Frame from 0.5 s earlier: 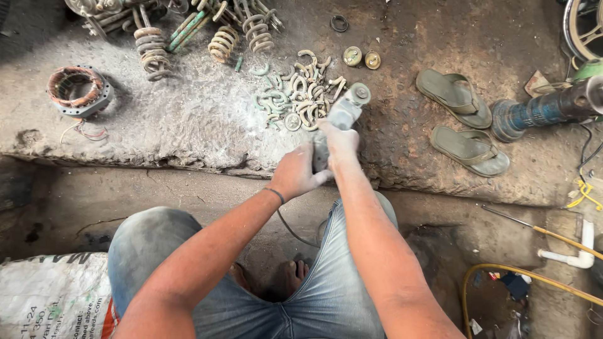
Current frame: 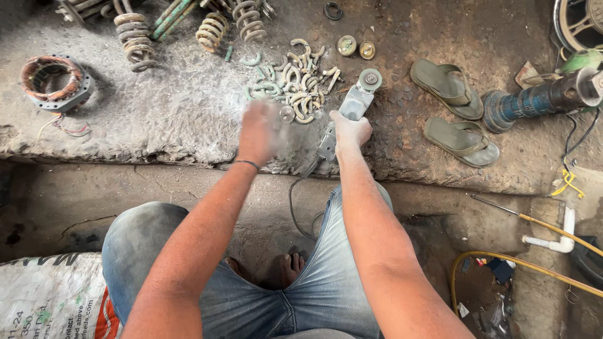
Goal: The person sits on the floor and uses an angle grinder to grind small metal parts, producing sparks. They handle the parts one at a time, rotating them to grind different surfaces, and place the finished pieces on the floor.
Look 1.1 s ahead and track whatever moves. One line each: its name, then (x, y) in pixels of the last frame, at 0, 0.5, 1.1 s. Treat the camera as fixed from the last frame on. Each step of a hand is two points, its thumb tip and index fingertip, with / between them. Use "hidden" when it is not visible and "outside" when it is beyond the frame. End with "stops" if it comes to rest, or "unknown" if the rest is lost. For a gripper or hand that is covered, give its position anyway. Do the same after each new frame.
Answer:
left hand: (285, 121)/(276, 106) (244, 112)/(224, 96) (238, 117)/(222, 95)
right hand: (332, 113)/(348, 117) (361, 110)/(364, 113) (363, 154)/(382, 133)

